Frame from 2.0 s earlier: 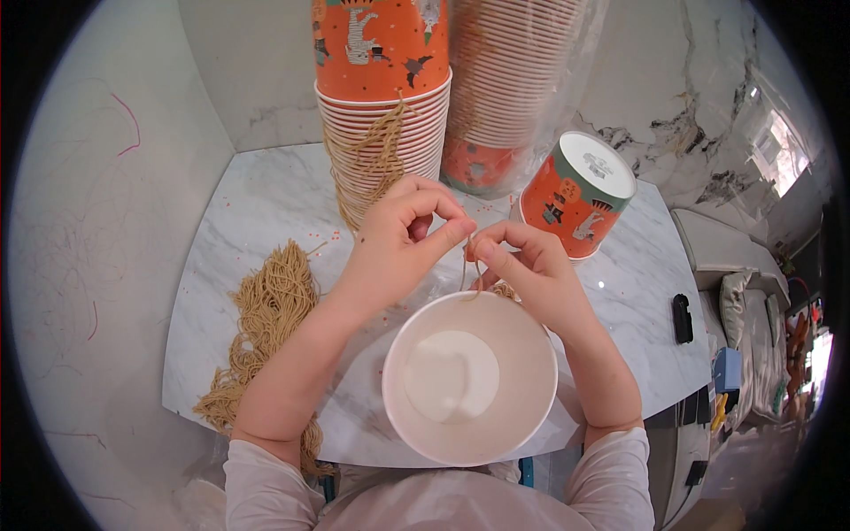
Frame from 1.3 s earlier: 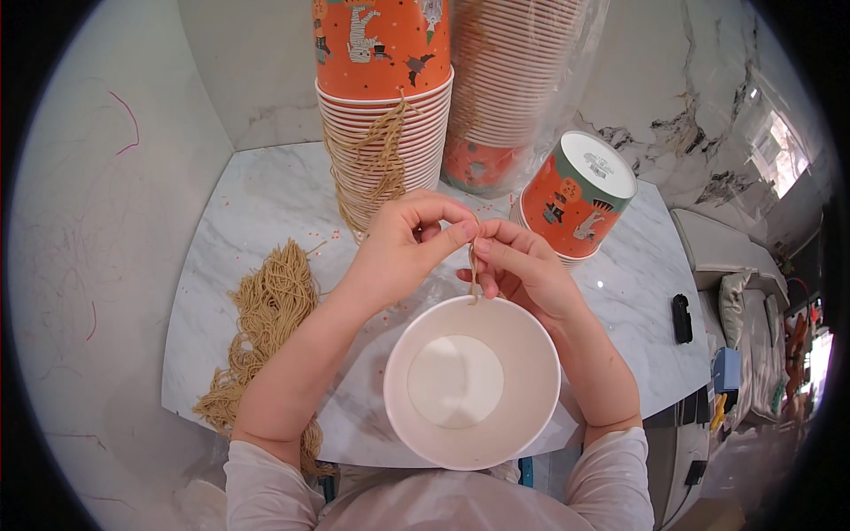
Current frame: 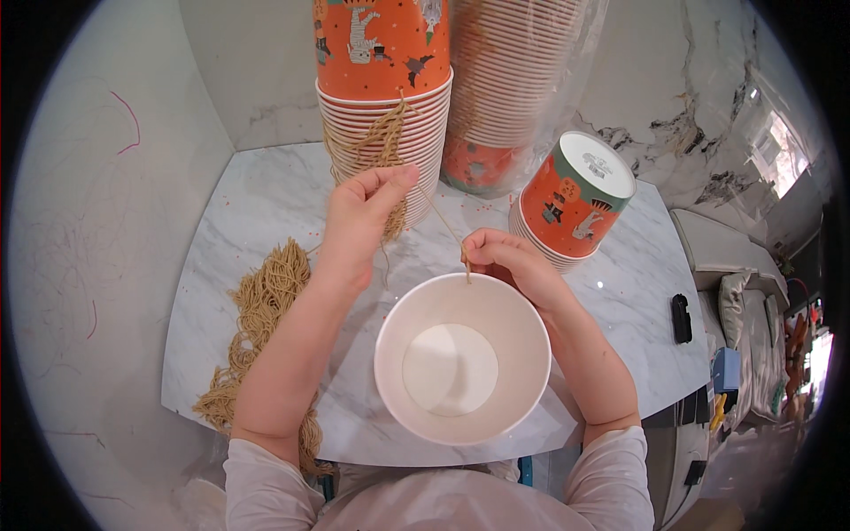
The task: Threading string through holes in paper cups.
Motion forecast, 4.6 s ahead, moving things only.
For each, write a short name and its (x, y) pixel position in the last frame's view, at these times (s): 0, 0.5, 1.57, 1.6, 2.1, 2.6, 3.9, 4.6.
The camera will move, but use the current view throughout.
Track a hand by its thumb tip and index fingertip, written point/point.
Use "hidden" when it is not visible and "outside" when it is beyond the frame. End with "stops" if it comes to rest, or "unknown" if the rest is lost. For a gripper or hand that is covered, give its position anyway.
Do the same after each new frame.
piece of tan string: (429, 202) (425, 215) (451, 275) (451, 275) (483, 233) (537, 291) (496, 254) (523, 297)
left hand: (412, 170)/(416, 176) (396, 168)/(397, 166) (457, 230)/(458, 227) (461, 233)/(462, 232) (443, 240)/(445, 251) (461, 258)/(471, 228) (478, 237)/(466, 271) (523, 283)/(521, 309)
right hand: (471, 254)/(469, 258) (469, 258)/(462, 265) (456, 245)/(430, 261) (458, 244)/(429, 258) (584, 190)/(572, 202) (551, 244)/(550, 273) (508, 265)/(510, 256) (528, 300)/(531, 295)

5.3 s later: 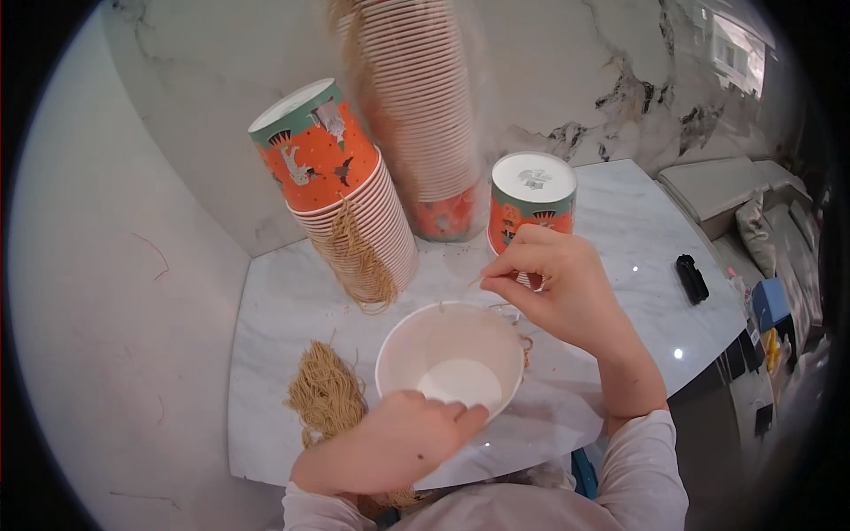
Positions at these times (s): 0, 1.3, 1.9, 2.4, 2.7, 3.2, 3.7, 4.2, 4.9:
orange Halloween paper cup: (450, 364) (447, 339) (454, 264) (452, 295) (474, 297) (490, 306) stops
piece of tan string: (511, 312) hidden hidden (476, 347) (516, 306) (530, 294) stops
left hand: (456, 443)/(472, 416) (433, 291)/(431, 301) (486, 334)/(482, 319) (465, 356)/(463, 339) (438, 347)/(440, 341) (463, 363)/(448, 322) (462, 376)/(452, 324) (456, 379)/(457, 328) (452, 369)/(464, 331)
right hand: (495, 286)/(496, 279) (451, 305)/(455, 296) (499, 337)/(498, 322) (493, 352)/(484, 343) (492, 365)/(481, 353) (513, 352)/(509, 339) (491, 368)/(486, 355) stops

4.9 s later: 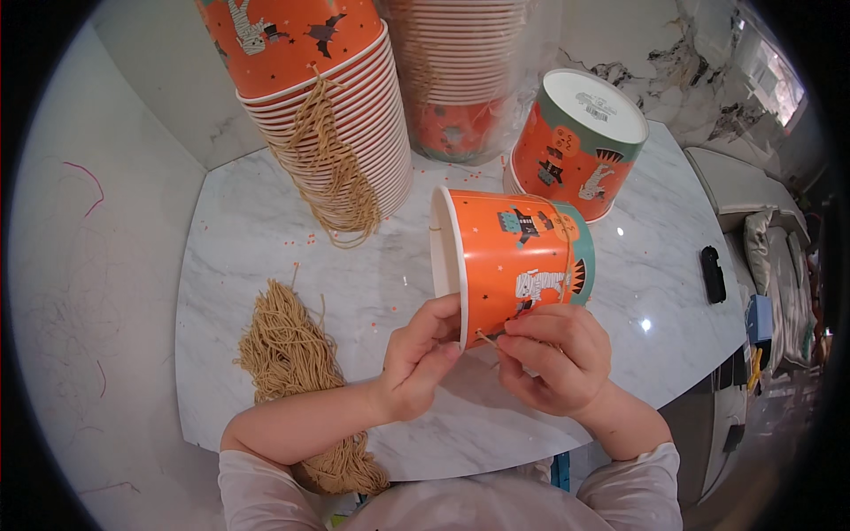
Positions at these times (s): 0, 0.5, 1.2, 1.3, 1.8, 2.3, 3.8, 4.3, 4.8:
orange Halloween paper cup: (511, 263) (506, 261) (486, 253) (483, 254) (476, 262) (459, 265) (474, 414) (481, 388) (470, 390)
piece of tan string: (568, 258) (562, 254) (545, 252) (543, 255) (513, 266) (455, 272) (454, 312) (493, 376) (481, 383)
left hand: (453, 346)/(476, 296) (465, 331)/(482, 315) (470, 337)/(480, 324) (473, 340)/(481, 328) (476, 357)/(482, 349) (472, 371)/(484, 365) (432, 309)/(408, 290) (491, 300)/(511, 229) (471, 307)/(420, 274)
right hand: (507, 349)/(510, 340) (510, 341)/(505, 327) (515, 339)/(509, 317) (514, 336)/(507, 320) (493, 370)/(497, 347) (498, 357)/(497, 347) (485, 309)/(469, 296) (476, 287)/(474, 273) (481, 287)/(472, 271)

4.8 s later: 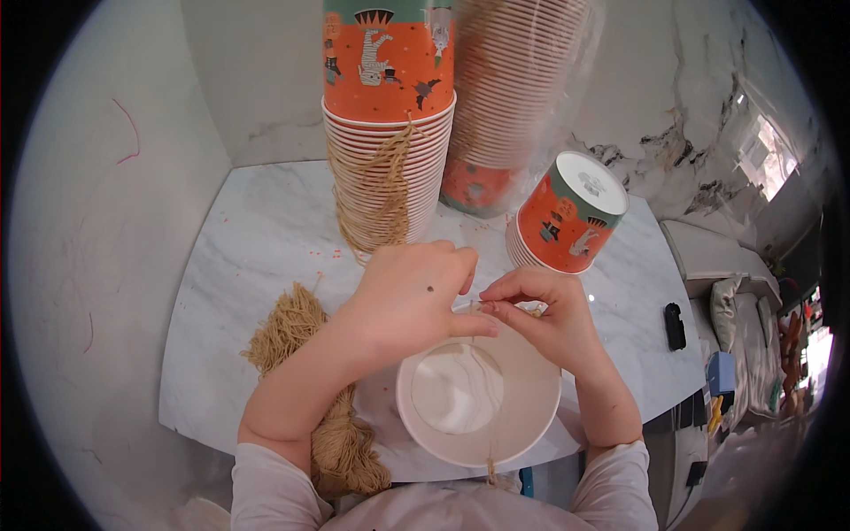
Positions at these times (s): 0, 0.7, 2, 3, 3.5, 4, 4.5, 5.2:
orange Halloween paper cup: (478, 389) (485, 385) (472, 361) (479, 369) (480, 360) (481, 362) (475, 361) (471, 357)
piece of tan string: (489, 382) (474, 381) (425, 370) (489, 268) (446, 348) (452, 348) (457, 336) (456, 337)
left hand: (487, 321)/(451, 291) (467, 308)/(475, 292) (430, 276)/(433, 260) (480, 266)/(473, 258) (472, 278)/(482, 251) (480, 281)/(472, 278) (493, 263)/(493, 275) (491, 262)/(489, 275)
right hand: (495, 307)/(489, 295) (512, 280)/(507, 270) (514, 271)/(517, 261) (515, 270)/(508, 257) (505, 283)/(505, 258) (512, 290)/(518, 258) (515, 292)/(521, 272) (508, 289)/(515, 273)

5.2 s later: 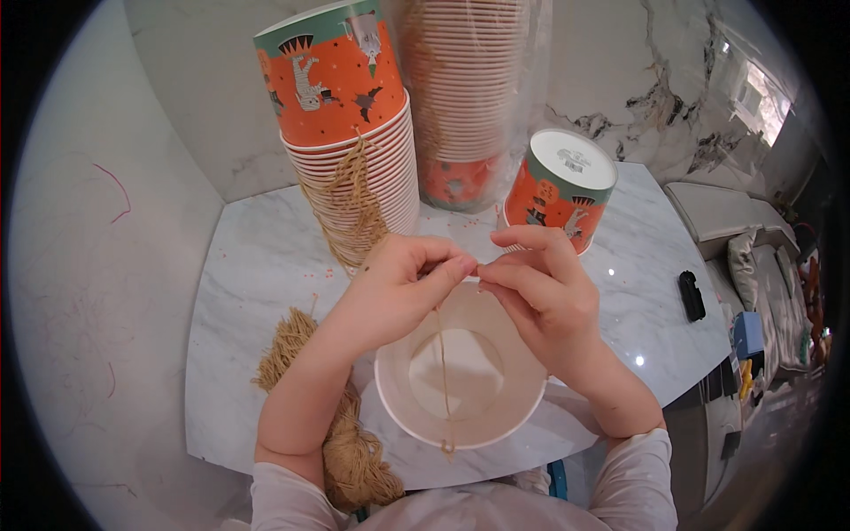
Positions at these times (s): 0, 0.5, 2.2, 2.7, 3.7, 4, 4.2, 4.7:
orange Halloween paper cup: (460, 364) (462, 370) (459, 372) (467, 369) (467, 381) stops
piece of tan string: (441, 345) (443, 348) (453, 344) (472, 338) (470, 347) (467, 348) (465, 348) (471, 344)
left hand: (467, 263)/(471, 275) (480, 273)/(480, 287) (464, 272)/(467, 263) (476, 261)/(476, 256) (482, 277)/(485, 264) (478, 276)/(482, 265) (481, 271)/(478, 255) (481, 276)/(475, 255)
right hand: (490, 288)/(493, 271) (497, 286)/(497, 270) (485, 289)/(487, 281) (504, 272)/(502, 261) (505, 279)/(515, 269) (508, 279)/(515, 266) (503, 282)/(509, 267) (501, 278)/(502, 264)

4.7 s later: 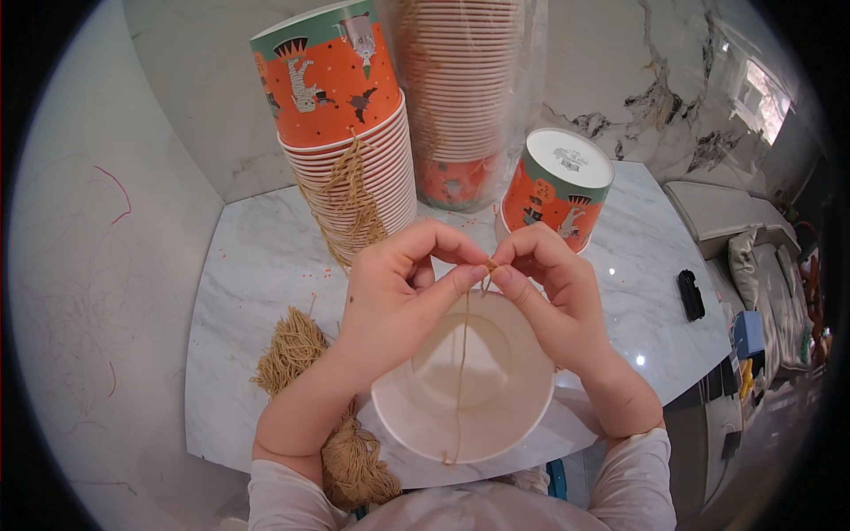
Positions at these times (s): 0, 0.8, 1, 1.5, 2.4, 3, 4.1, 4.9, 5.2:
orange Halloween paper cup: (462, 377) (461, 378) (460, 378) (456, 381) (449, 386) (450, 384) (445, 384) (444, 379) (449, 385)
piece of tan string: (465, 342) (456, 355) (450, 353) (448, 352) (432, 348) (437, 348) (446, 344) (421, 322) (419, 315)
left hand: (475, 275)/(469, 254) (470, 294)/(464, 286) (468, 293)/(461, 284) (470, 271)/(470, 276) (447, 272)/(443, 279) (452, 265)/(455, 269) (471, 261)/(447, 240) (423, 233)/(392, 219) (408, 218)/(383, 211)
right hand: (495, 277)/(496, 263) (501, 272)/(488, 272) (487, 282)/(483, 276) (473, 302)/(478, 288) (475, 296)/(475, 289) (479, 297)/(473, 283) (476, 273)/(474, 267) (459, 287)/(455, 290) (452, 299)/(448, 299)

